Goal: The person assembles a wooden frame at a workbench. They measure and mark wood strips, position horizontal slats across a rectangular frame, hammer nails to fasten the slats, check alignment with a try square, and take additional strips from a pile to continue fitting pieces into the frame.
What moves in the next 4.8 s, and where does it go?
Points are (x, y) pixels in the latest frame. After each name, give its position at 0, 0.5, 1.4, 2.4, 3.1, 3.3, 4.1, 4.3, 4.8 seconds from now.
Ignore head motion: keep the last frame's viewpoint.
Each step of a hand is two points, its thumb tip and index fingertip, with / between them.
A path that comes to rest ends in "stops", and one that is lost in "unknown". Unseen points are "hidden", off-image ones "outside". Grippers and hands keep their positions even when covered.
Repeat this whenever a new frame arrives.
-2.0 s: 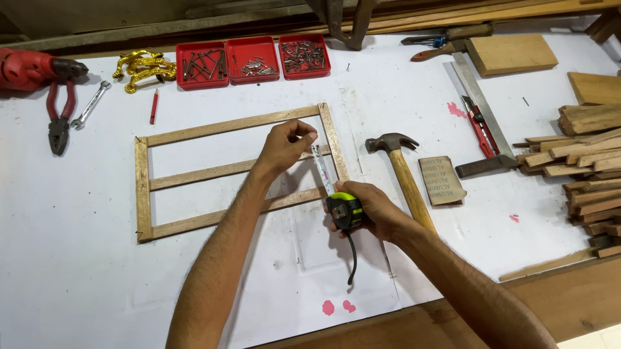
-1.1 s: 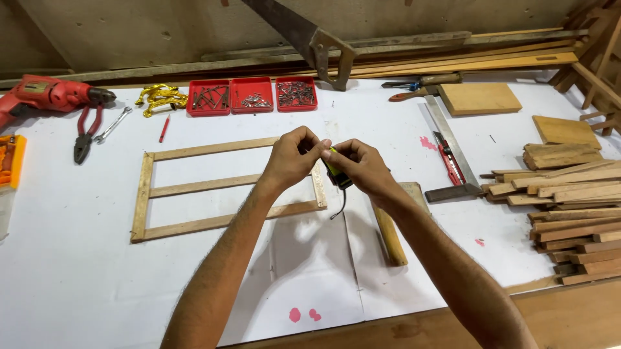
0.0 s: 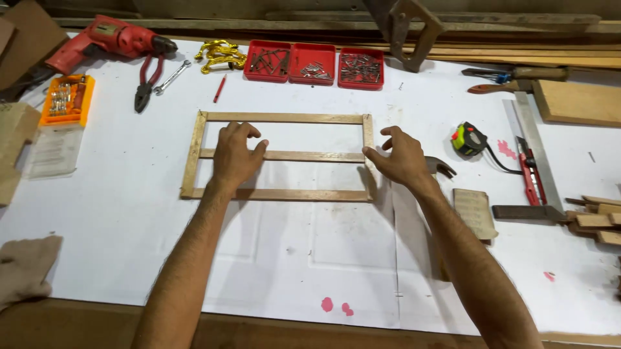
rectangular wooden slat frame: (282, 156) (287, 154) (294, 146) (266, 144) (266, 141) (269, 142) (274, 145) (276, 145) (282, 146)
left hand: (266, 145)/(257, 138) (212, 160)/(197, 154) (256, 148)/(241, 126) (183, 157)/(185, 145) (184, 171)/(187, 169) (185, 169)/(187, 167) (184, 176)/(186, 175) (186, 179)/(187, 176) (176, 177)/(177, 163)
right hand: (365, 152)/(386, 134) (370, 156)/(386, 141) (373, 152)/(390, 140) (238, 189)/(238, 171) (215, 187)/(217, 179) (218, 186)/(222, 179) (215, 184)/(221, 177) (216, 185)/(221, 179) (230, 185)/(229, 166)

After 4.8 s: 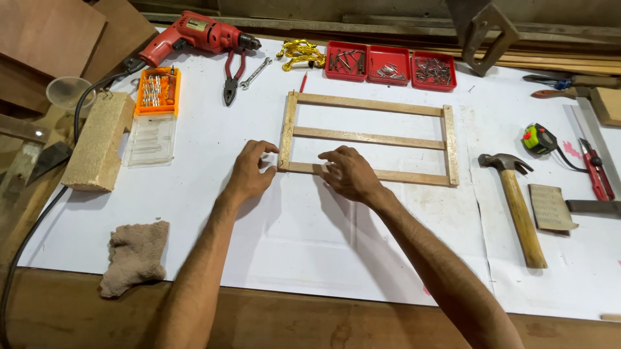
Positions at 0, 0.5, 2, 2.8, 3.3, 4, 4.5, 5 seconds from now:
claw hammer with wooden handle: (515, 201) (515, 201) (497, 185) (348, 177) (345, 188) (339, 183) (342, 182) (418, 184)
left hand: (275, 167)/(277, 153) (408, 139)/(414, 130) (477, 131)/(479, 112) (277, 185)/(276, 143) (278, 181)/(291, 155) (282, 182)/(286, 160) (281, 177)/(286, 155) (289, 159)/(290, 149)
right hand: (323, 176)/(321, 158) (439, 173)/(441, 160) (500, 174)/(502, 158) (319, 170)/(327, 170) (319, 179)/(322, 172) (315, 177)/(316, 171) (319, 176)/(320, 171) (407, 165)/(407, 165)

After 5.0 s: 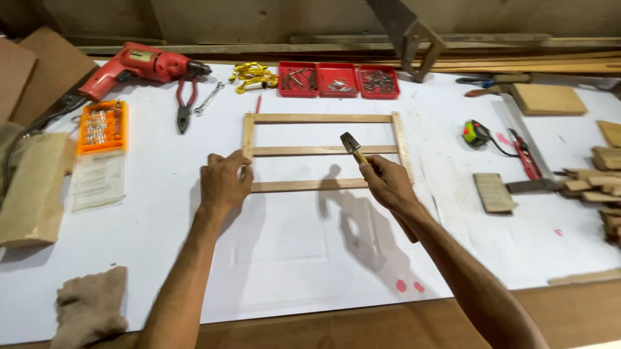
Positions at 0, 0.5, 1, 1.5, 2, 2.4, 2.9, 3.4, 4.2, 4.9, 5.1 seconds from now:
claw hammer with wooden handle: (376, 181) (464, 197) stops
left hand: (252, 174)/(252, 163) (370, 168)/(368, 161) (387, 167)/(384, 164) (386, 154)/(382, 146) (387, 152)/(384, 145) (387, 151)/(384, 145) (363, 149)/(357, 134) (239, 174)/(240, 163) (240, 192)/(240, 182) (319, 157)/(320, 147) (360, 156)/(362, 146)
right hand: (363, 165)/(363, 165) (458, 178)/(465, 176) (444, 173)/(453, 164) (405, 160)/(411, 150) (405, 159)/(410, 155) (405, 159)/(411, 156) (390, 156)/(393, 148) (287, 178)/(286, 168) (281, 187)/(279, 179) (370, 177)/(369, 162) (406, 176)/(407, 162)

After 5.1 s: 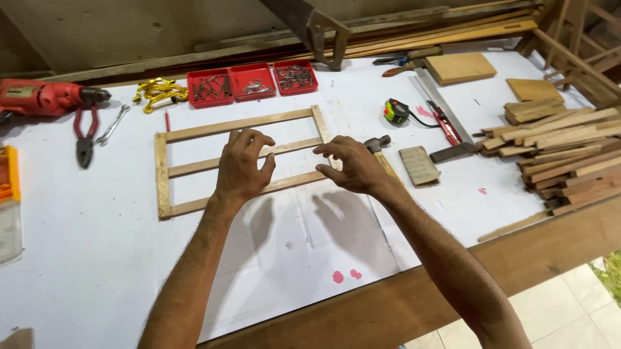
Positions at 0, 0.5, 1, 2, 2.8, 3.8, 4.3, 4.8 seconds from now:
steel try square with black handle: (449, 118) (449, 118) (449, 130) (433, 78) (247, 99) (228, 98) (215, 128) (225, 159)
left hand: (270, 157)/(269, 146) (375, 150)/(377, 140) (449, 170)/(442, 155) (428, 149)/(421, 130) (229, 184)/(221, 169) (200, 177)/(208, 164) (154, 179)/(170, 181) (153, 168)/(150, 152)
right hand: (317, 168)/(317, 154) (420, 158)/(422, 146) (456, 162)/(469, 148) (456, 124)/(461, 111) (254, 138)/(254, 129) (183, 143)/(196, 140) (185, 161)/(172, 137) (190, 164)/(188, 160)

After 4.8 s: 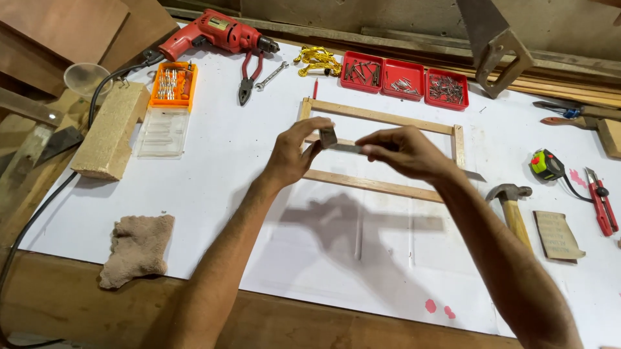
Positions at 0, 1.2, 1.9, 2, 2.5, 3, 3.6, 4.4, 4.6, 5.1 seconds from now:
steel try square with black handle: (374, 153) (347, 179) (349, 177) (349, 176) (348, 176) (351, 173) (369, 167) (423, 186) (447, 189) (568, 217)
left hand: (328, 141)/(334, 126) (301, 183)/(299, 154) (301, 184)/(299, 157) (301, 185)/(298, 157) (300, 183)/(297, 157) (300, 181)/(297, 153) (322, 146)/(329, 99) (346, 141)/(336, 132) (365, 138)/(356, 129) (534, 170)/(523, 154)
right hand: (365, 151)/(358, 145) (329, 172)/(333, 172) (330, 171)/(333, 170) (330, 171)/(333, 170) (329, 170)/(332, 169) (329, 167)/(332, 166) (368, 171)/(363, 168) (417, 141)/(387, 150) (453, 146)/(413, 153) (583, 232)/(561, 212)

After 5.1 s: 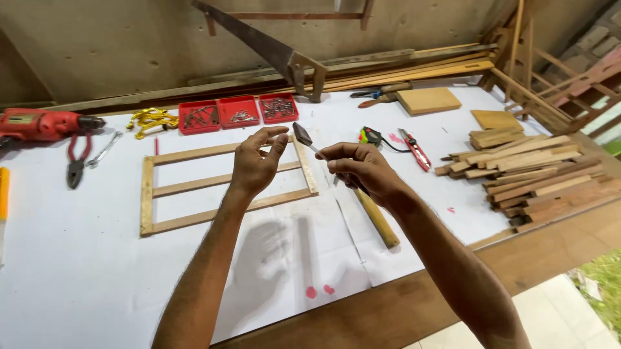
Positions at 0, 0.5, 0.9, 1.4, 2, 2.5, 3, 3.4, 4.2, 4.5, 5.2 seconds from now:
steel try square with black handle: (328, 160) (407, 190) (440, 198) (444, 206) (450, 212) stops
left hand: (288, 138)/(287, 130) (380, 162)/(377, 154) (413, 176)/(413, 168) (409, 172)/(407, 169) (302, 164)/(298, 159) (284, 178)/(280, 168) (283, 171)/(281, 165) (285, 170)/(282, 162) (438, 164)/(438, 154) (485, 181)/(485, 170) (506, 190)/(493, 189)
right hand: (332, 166)/(320, 158) (394, 185)/(393, 172) (429, 189)/(430, 180) (424, 186)/(427, 177) (327, 173)/(329, 174) (308, 173)/(310, 167) (308, 173)/(313, 169) (311, 173)/(316, 168) (449, 199)/(458, 180) (489, 205)/(495, 207) (518, 203)/(520, 196)

